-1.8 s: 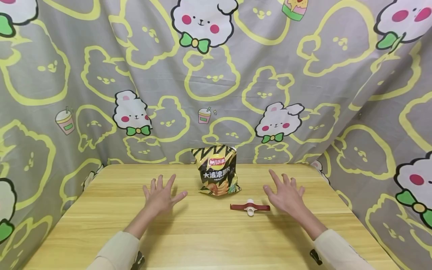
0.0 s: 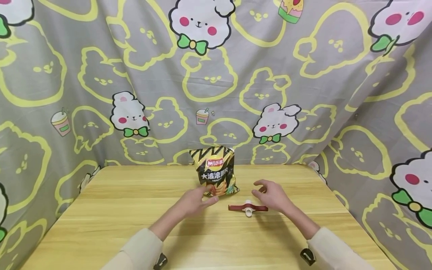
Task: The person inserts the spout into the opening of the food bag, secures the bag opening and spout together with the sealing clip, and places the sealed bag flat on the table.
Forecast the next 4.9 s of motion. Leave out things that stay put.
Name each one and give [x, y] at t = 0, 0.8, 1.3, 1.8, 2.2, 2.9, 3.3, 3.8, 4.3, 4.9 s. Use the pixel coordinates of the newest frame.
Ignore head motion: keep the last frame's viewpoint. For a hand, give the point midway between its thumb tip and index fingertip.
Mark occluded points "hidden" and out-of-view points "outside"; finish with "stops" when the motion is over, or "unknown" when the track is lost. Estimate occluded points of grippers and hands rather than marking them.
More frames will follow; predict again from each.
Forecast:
white plastic spout: [248, 211] [248, 211] [248, 211] [247, 210] [247, 209] [247, 206] [247, 205] [246, 203] stops
left hand: [216, 194] [232, 199] [233, 201] [233, 204] stops
right hand: [254, 190] [258, 202] [260, 208] [262, 212] [262, 212] [261, 210] [254, 207] [247, 208] stops

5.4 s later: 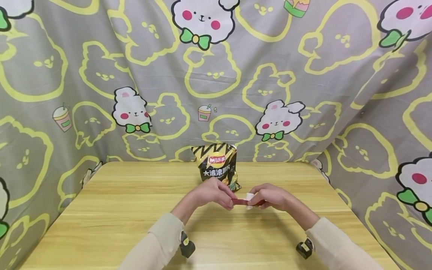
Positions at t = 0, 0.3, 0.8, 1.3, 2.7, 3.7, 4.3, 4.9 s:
red sealing clip: [247, 202] [247, 202] [248, 203] [247, 205] [247, 208] [247, 212] stops
left hand: [235, 204] [235, 203] [233, 200] [234, 199] [234, 206] [230, 210] [229, 190] [220, 160]
right hand: [249, 204] [249, 204] [248, 200] [250, 202] [250, 201] [252, 196] stops

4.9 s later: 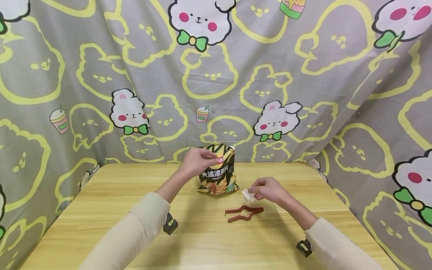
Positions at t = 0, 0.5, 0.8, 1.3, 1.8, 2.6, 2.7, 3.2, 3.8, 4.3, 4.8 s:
white plastic spout: [248, 195] [248, 194] [248, 194] [248, 193] [251, 181] [243, 159] [241, 157] [235, 157] stops
left hand: [218, 161] [212, 140] [210, 144] [212, 149] [212, 155] [213, 163] stops
right hand: [251, 193] [251, 192] [251, 192] [250, 191] [253, 179] [245, 157] [244, 155] [238, 154] [238, 156] stops

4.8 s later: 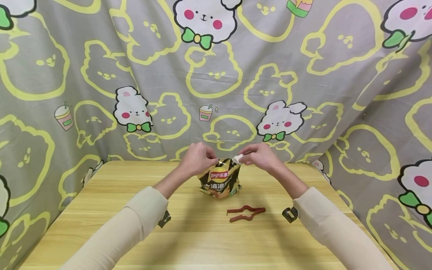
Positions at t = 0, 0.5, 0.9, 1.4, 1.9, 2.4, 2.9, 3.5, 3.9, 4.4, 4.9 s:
right hand: [239, 158] [237, 159] [237, 159] [237, 159] [236, 158] [243, 160] [250, 176] [253, 202] [257, 211] stops

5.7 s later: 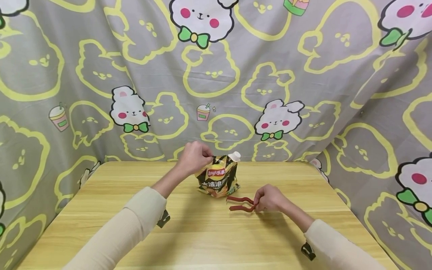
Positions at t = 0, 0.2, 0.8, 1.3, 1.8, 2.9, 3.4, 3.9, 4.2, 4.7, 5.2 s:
red sealing clip: [246, 204] [247, 201] [250, 186] [254, 176] [253, 168] [234, 160] [231, 159] stops
right hand: [258, 210] [259, 205] [262, 192] [267, 184] [265, 176] [247, 168] [242, 164] stops

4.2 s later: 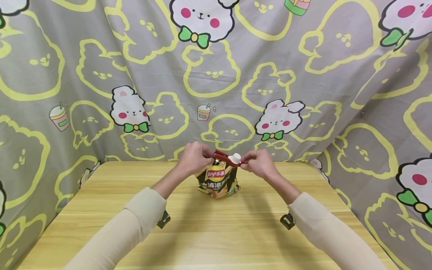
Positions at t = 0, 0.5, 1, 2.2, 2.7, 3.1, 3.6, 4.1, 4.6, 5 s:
white plastic spout: [235, 158] [235, 158] [235, 158] [234, 156] [234, 156] [233, 156] [234, 153] [234, 151] stops
left hand: [214, 160] [220, 157] [218, 157] [218, 155] [217, 155] [218, 155] [210, 151] [198, 148] [191, 160] [197, 176]

